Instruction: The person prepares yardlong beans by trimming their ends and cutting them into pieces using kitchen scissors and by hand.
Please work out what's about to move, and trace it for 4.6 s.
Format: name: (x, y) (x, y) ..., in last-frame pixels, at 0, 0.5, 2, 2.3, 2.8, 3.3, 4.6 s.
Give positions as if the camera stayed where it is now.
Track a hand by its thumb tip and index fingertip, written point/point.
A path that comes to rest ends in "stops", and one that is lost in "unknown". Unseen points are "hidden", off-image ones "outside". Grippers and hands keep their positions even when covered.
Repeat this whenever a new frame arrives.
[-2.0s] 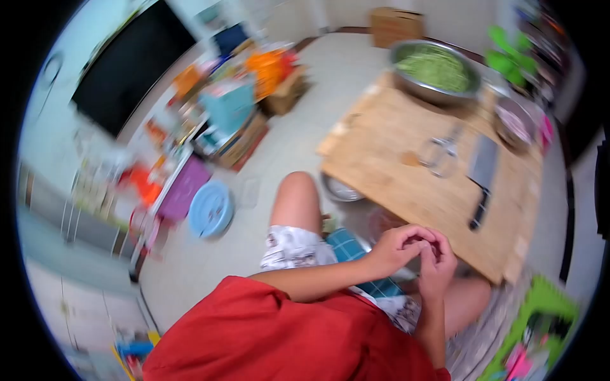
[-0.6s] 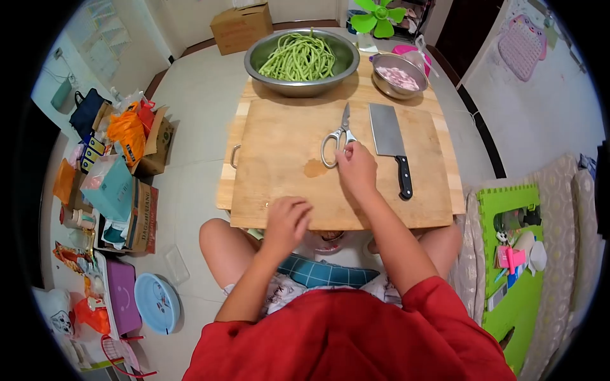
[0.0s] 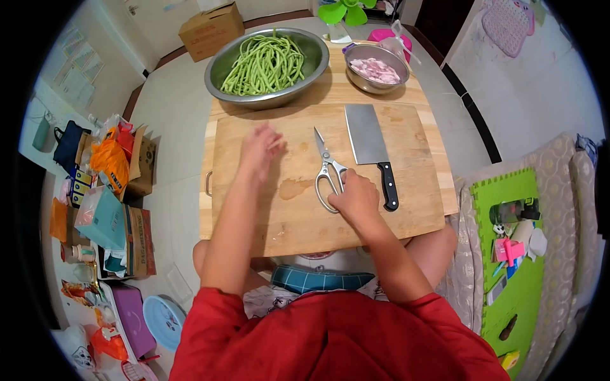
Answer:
silver kitchen scissors: (328, 169) (335, 169) (366, 186) (343, 185) (357, 176) (363, 191) (330, 175)
large steel basin of yardlong beans: (267, 68) (270, 63) (304, 177) stops
black-handled cleaver: (371, 150) (371, 150) hidden hidden hidden hidden (390, 130)
yardlong bean: hidden hidden hidden hidden (273, 153) (305, 225) hidden
left hand: (272, 122)/(270, 120) (256, 83)/(259, 86) (248, 245)/(248, 259) (245, 186)/(258, 174) (246, 163)/(245, 156) (277, 216)/(288, 209) (316, 190)/(325, 197)
right hand: (336, 194)/(349, 181) (345, 190)/(355, 182) (363, 213)/(372, 202) (329, 214)/(340, 203) (336, 207)/(349, 197) (344, 220)/(360, 210) (416, 160)/(427, 159)

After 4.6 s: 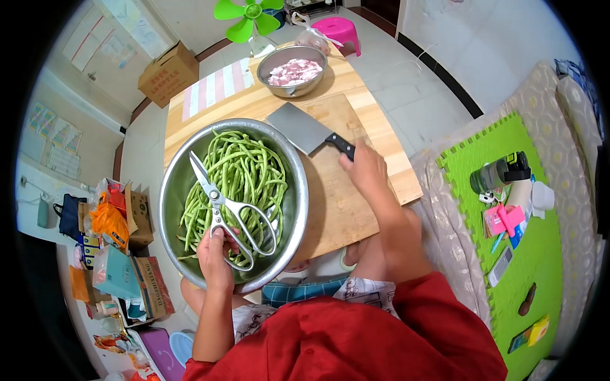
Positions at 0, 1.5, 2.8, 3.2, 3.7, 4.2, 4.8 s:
silver kitchen scissors: (225, 209) (199, 235) (260, 235) (222, 191) (249, 205) (242, 193) (250, 216)
large steel basin of yardlong beans: (234, 204) (234, 204) (216, 207) (198, 170) (196, 172) (196, 171) (195, 183)
yardlong bean: hidden (184, 267) (228, 265) (197, 215) (202, 220) (207, 211) (209, 227)
left hand: (216, 226)/(231, 228) (177, 264)/(178, 251) (226, 276)/(225, 268) (195, 221)/(191, 215) (198, 229)/(195, 222) (204, 222)/(202, 216) (205, 231)/(203, 229)
right hand: (343, 156)/(357, 149) (206, 269)/(209, 245) (256, 253)/(277, 247) (225, 207)/(243, 199) (242, 223)/(261, 220) (234, 213)/(249, 207) (243, 231)/(271, 231)

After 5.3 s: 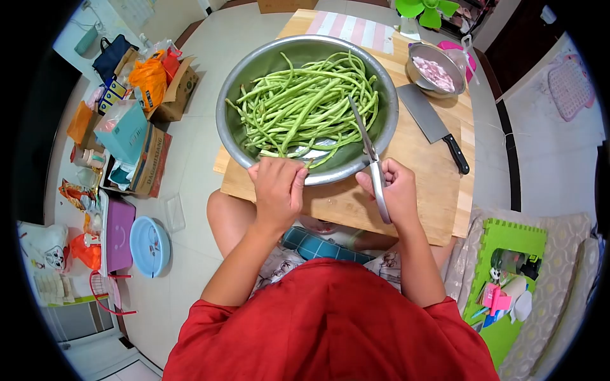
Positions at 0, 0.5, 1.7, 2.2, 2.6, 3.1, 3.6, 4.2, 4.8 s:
silver kitchen scissors: (374, 160) (370, 176) (355, 191) (354, 194) (347, 168) (380, 132) (357, 149) (367, 156) (362, 176)
yardlong bean: (318, 162) (322, 167) (318, 169) (319, 166) (293, 186) (309, 181) (325, 150) (302, 167) (313, 170)
left hand: (305, 168)/(303, 167) (309, 153)/(310, 146) (306, 135)/(313, 145) (308, 138)/(314, 149) (278, 172)/(295, 192) (265, 138)/(279, 158) (312, 95)/(324, 102) (294, 121)/(294, 116) (302, 141)/(302, 134)
right hand: (357, 174)/(379, 183) (352, 195)/(380, 192) (338, 209)/(368, 203) (341, 210)/(371, 211) (332, 177)/(337, 185) (344, 147)/(356, 146) (329, 179)/(340, 173) (349, 179)/(376, 174) (348, 202)/(377, 192)

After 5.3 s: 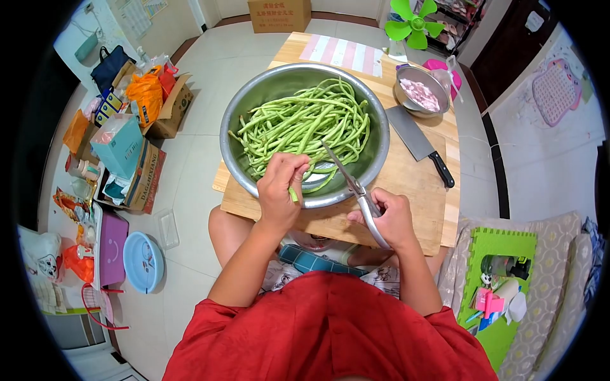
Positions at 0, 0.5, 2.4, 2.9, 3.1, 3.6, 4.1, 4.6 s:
silver kitchen scissors: (359, 193) (398, 190) (404, 201) (404, 201) (404, 201) (397, 201) (405, 206) (359, 165)
yardlong bean: (310, 189) (395, 178) (398, 188) stops
left hand: (306, 162)/(306, 156) (406, 215)/(413, 206) unknown
right hand: (347, 215)/(376, 210) (405, 208)/(407, 213) unknown

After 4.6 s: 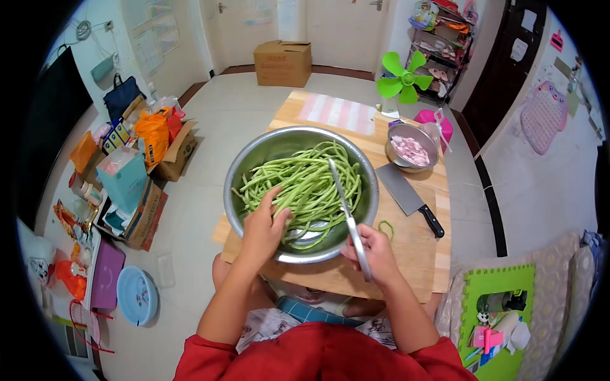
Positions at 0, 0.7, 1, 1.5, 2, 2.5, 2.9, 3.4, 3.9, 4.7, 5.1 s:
silver kitchen scissors: (351, 221) (342, 229) (345, 221) (361, 229) (354, 220) (346, 182) (315, 173) (358, 142) (352, 177) (344, 259) (341, 265)
yardlong bean: (289, 198) (222, 204) (254, 195) (328, 192) (329, 207) (298, 165) (280, 113) (300, 114) (264, 217) (305, 228) (287, 219)
left hand: (286, 209)/(282, 205) (148, 204)/(151, 193) (224, 160)/(227, 149) (328, 190)/(326, 185) (333, 209)/(325, 205) (280, 163)/(271, 171) (244, 142)/(243, 157) (284, 199)/(282, 172) (272, 219)/(270, 202) (308, 234)/(313, 227) (288, 223)/(291, 217)
right hand: (342, 248)/(349, 240) (334, 249)/(346, 247) (338, 242)/(350, 243) (351, 241)/(361, 248) (345, 231)/(354, 240) (327, 198)/(342, 191) (301, 189)/(311, 181) (333, 163)/(336, 154) (345, 202)/(356, 197) (335, 278)/(351, 270) (328, 284)/(346, 273)

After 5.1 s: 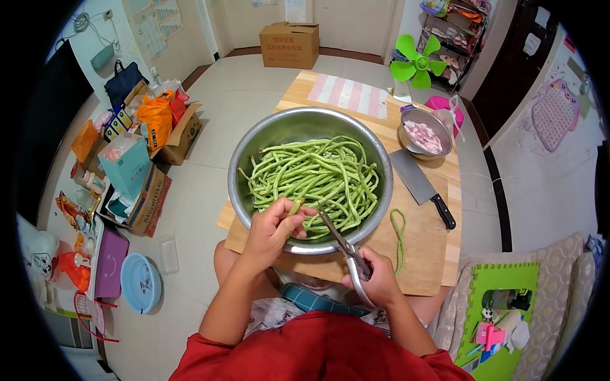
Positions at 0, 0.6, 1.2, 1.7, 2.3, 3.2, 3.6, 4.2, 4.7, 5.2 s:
silver kitchen scissors: (349, 253) (347, 252) (349, 252) (347, 251) (344, 251) (369, 235) (376, 239) (359, 249) stops
yardlong bean: (296, 208) (317, 215) (318, 217) (319, 218) (318, 219) (337, 216) (350, 224) (310, 232) (301, 241) (309, 246)
left hand: (298, 212)/(301, 206) (314, 213)/(319, 226) (314, 214)/(320, 219) (317, 216)/(321, 221) (315, 214)/(322, 222) (342, 221)/(351, 211) (358, 226)/(369, 217) (324, 218)/(324, 215) (313, 221)/(312, 215) (320, 226)/(320, 219)
right hand: (339, 278)/(357, 266) (336, 273)/(360, 261) (336, 275)/(356, 261) (336, 272)/(353, 262) (334, 273)/(353, 268) (355, 244)/(358, 256) (363, 247)/(367, 260) (348, 268)/(371, 267) (349, 272)/(374, 264) (349, 275)/(375, 267)

